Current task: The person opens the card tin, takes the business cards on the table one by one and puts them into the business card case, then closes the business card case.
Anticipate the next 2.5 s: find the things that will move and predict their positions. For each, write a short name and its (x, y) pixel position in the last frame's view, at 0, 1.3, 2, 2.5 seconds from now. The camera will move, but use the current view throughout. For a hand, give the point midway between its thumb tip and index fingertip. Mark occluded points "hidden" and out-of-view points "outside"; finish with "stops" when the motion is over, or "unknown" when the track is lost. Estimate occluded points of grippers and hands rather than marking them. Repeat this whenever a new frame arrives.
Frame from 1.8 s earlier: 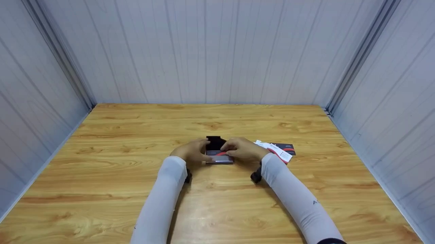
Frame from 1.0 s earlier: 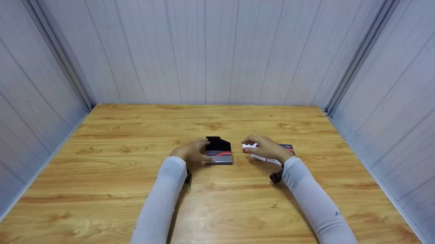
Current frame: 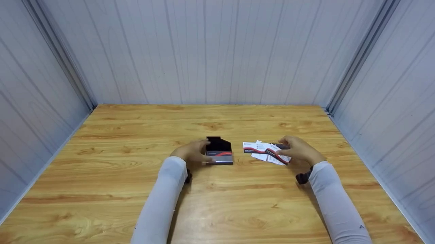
right hand: (275, 146) (279, 154) (281, 148) (278, 143)

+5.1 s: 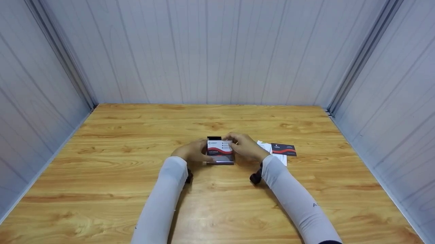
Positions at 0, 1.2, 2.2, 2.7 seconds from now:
right hand: (223, 141) (222, 150) (223, 150) (233, 144)

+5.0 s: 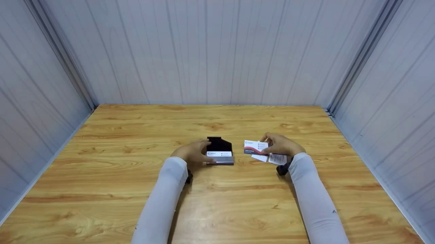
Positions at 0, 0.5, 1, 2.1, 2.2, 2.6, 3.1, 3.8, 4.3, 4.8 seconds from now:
white business card with red wave: (256, 148) (256, 147) (251, 143) (224, 144) (222, 144) (220, 148) (219, 150) (218, 154) stops
right hand: (259, 146) (261, 140) (256, 137) (229, 137) (227, 137) (224, 140) (222, 142) (222, 150) stops

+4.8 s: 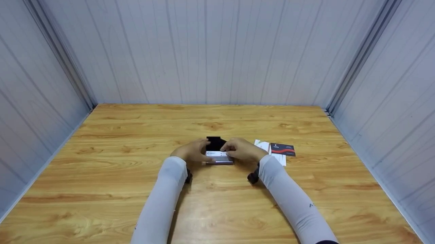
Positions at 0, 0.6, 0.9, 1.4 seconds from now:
right hand: (222, 151) (236, 147) (251, 144) (273, 143)

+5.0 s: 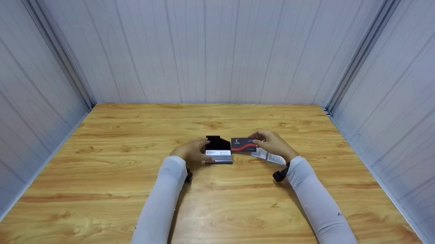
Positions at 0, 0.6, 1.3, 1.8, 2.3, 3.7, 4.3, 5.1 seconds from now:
dark business card with red wave: (243, 144) (242, 141) (223, 145) (218, 148) (218, 149) (217, 153) stops
right hand: (249, 138) (245, 133) (229, 138) (223, 141) (223, 143) (222, 150) (233, 145) (257, 144)

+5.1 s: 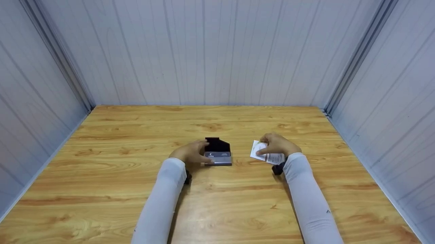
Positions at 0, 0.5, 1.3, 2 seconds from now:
plain white business card: (258, 150) (259, 151) (260, 144) (256, 139)
right hand: (257, 146) (259, 149) (257, 134) (255, 131)

